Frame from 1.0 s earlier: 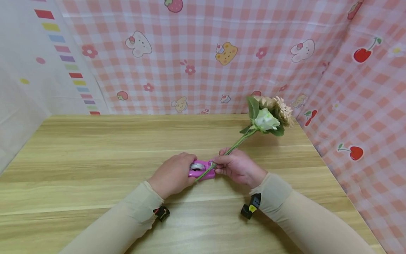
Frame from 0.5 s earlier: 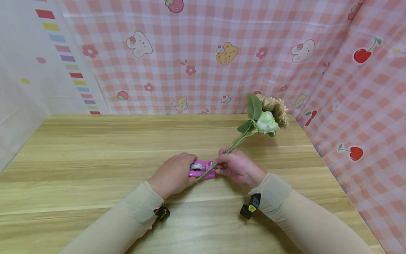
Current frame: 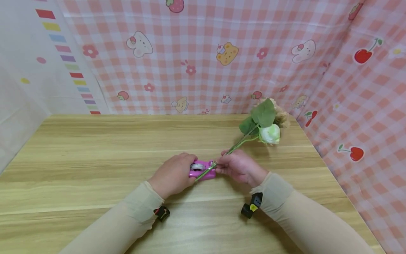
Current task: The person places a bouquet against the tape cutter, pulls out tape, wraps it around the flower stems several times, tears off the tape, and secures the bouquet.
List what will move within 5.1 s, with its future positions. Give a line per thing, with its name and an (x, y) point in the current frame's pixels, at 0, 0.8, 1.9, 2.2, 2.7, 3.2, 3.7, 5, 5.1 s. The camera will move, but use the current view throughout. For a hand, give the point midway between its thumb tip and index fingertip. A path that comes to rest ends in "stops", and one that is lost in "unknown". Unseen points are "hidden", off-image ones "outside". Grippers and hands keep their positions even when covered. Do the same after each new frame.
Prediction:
artificial flower bouquet: (258, 130) (259, 130) (264, 132) (266, 132) (269, 134) (268, 136) (265, 136) (265, 128) (266, 129)

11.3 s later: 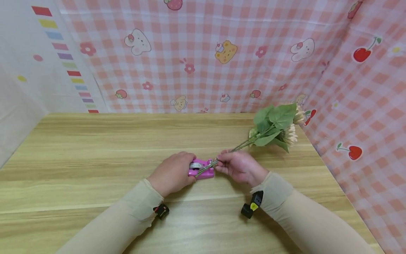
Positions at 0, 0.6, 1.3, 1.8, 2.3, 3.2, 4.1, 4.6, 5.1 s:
artificial flower bouquet: (266, 133) (265, 131) (263, 134) (262, 131) (261, 124) stops

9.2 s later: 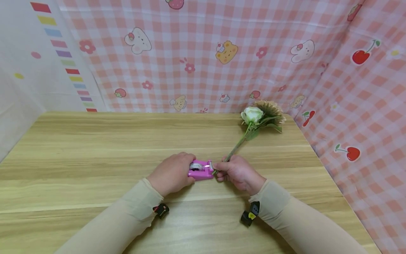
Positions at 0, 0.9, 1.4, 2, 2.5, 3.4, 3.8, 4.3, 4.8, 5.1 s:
right hand: (214, 165) (214, 165) (215, 166) (215, 166) (215, 166) (215, 166) (216, 167) (218, 164) (222, 162) (224, 161)

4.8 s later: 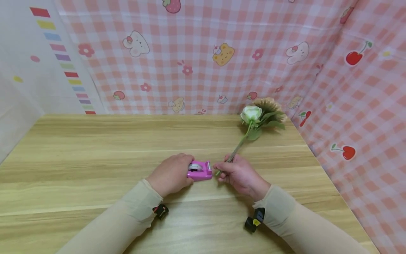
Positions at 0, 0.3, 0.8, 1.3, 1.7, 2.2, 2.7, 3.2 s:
artificial flower bouquet: (256, 123) (257, 120) (261, 124) (265, 119) (264, 112) (249, 101) (226, 124) (219, 133)
right hand: (220, 162) (221, 161) (221, 159) (220, 160) (220, 162) (222, 166) (220, 182) (225, 193)

